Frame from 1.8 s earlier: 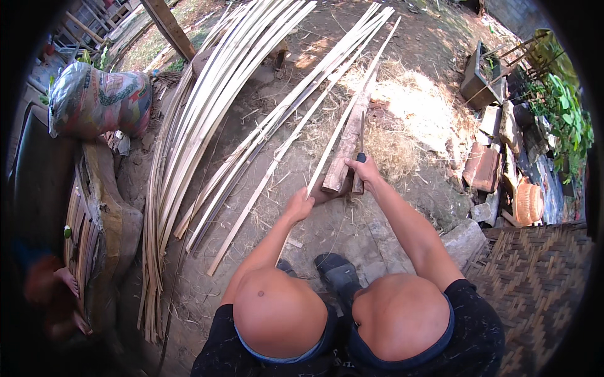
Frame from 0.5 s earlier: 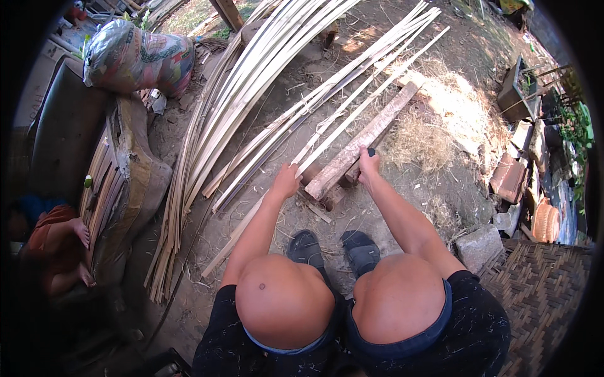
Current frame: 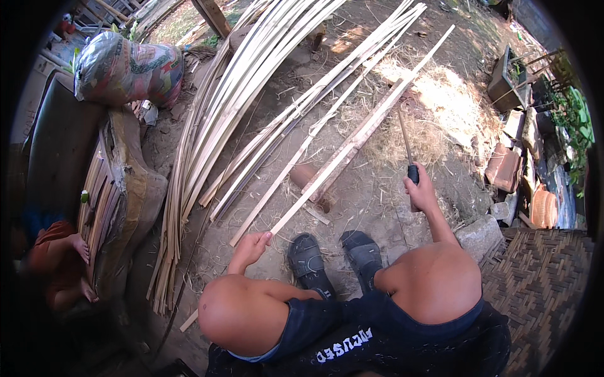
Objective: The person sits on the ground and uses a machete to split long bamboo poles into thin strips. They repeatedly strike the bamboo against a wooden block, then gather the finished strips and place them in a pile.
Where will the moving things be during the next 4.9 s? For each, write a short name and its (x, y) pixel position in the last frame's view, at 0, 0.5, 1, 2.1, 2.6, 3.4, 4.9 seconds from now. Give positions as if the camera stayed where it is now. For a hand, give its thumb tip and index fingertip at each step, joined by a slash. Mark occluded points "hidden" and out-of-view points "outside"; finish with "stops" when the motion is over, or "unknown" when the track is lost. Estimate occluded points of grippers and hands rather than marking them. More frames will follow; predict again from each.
machete with black handle: (408, 149) (375, 162) (332, 194) (334, 197) (320, 220) (354, 177) (402, 148)
long thin bamboo strip: (316, 185) (299, 213) (309, 206) (301, 207) (301, 209) (297, 209) (277, 230)
left hand: (270, 235)/(268, 246) (251, 262)/(251, 275) (287, 230)/(283, 234) (287, 225)/(284, 227) (283, 225)/(283, 242) (286, 223)/(278, 226) (260, 243)/(260, 253)
right hand: (405, 179)/(413, 166) (377, 183)/(379, 175) (365, 193)/(367, 184) (354, 213)/(355, 204) (353, 217)/(354, 206) (372, 198)/(374, 188) (404, 163)/(406, 164)

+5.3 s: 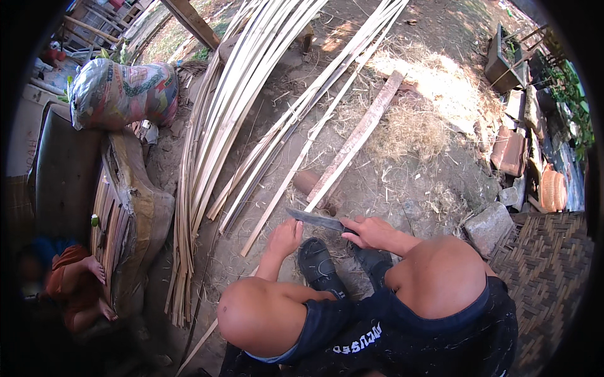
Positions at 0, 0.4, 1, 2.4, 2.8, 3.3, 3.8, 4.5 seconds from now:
machete with black handle: (322, 221) (345, 186) (351, 173) (360, 164) (361, 168) (365, 160) (378, 160) (378, 160)
long thin bamboo strip: (281, 240) (290, 233) (279, 245) (286, 237) (285, 235) (276, 246) (288, 247) (297, 255)
left hand: (300, 223)/(295, 225) (297, 219)/(299, 235) (274, 246)/(277, 261) (290, 230)/(290, 243) (286, 228)/(288, 246) (273, 242)/(276, 261) (280, 247)/(284, 266) (285, 251)/(292, 269)
right hand: (350, 224)/(349, 210) (364, 202)/(366, 193) (367, 192)/(369, 184) (374, 182)/(377, 174) (370, 193)/(372, 183) (377, 185)/(379, 176) (381, 154)/(382, 143) (385, 139)/(386, 136)

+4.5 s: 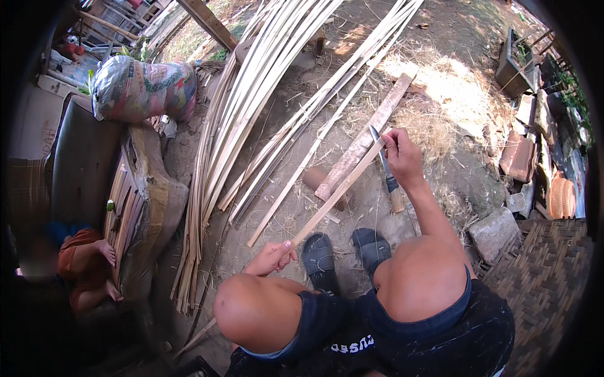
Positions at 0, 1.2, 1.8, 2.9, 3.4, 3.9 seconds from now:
machete with black handle: (383, 158) (383, 158) (382, 156) (409, 156) (343, 207) (358, 162)
long thin bamboo strip: (295, 242) (243, 231) (228, 211) (223, 181) stops
long thin bamboo strip: (322, 136) (322, 136) (322, 136) hidden (408, 110) (397, 110)
left hand: (288, 241)/(294, 260) (272, 201)/(269, 204) (250, 187)/(248, 190) (222, 153)/(222, 152) (352, 164)/(345, 166) (381, 133)/(379, 130)
right hand: (386, 138)/(387, 135) (356, 205)/(365, 206) (392, 188)/(395, 187) (402, 179)/(410, 172) (363, 236)/(358, 225) (375, 200)/(373, 197)

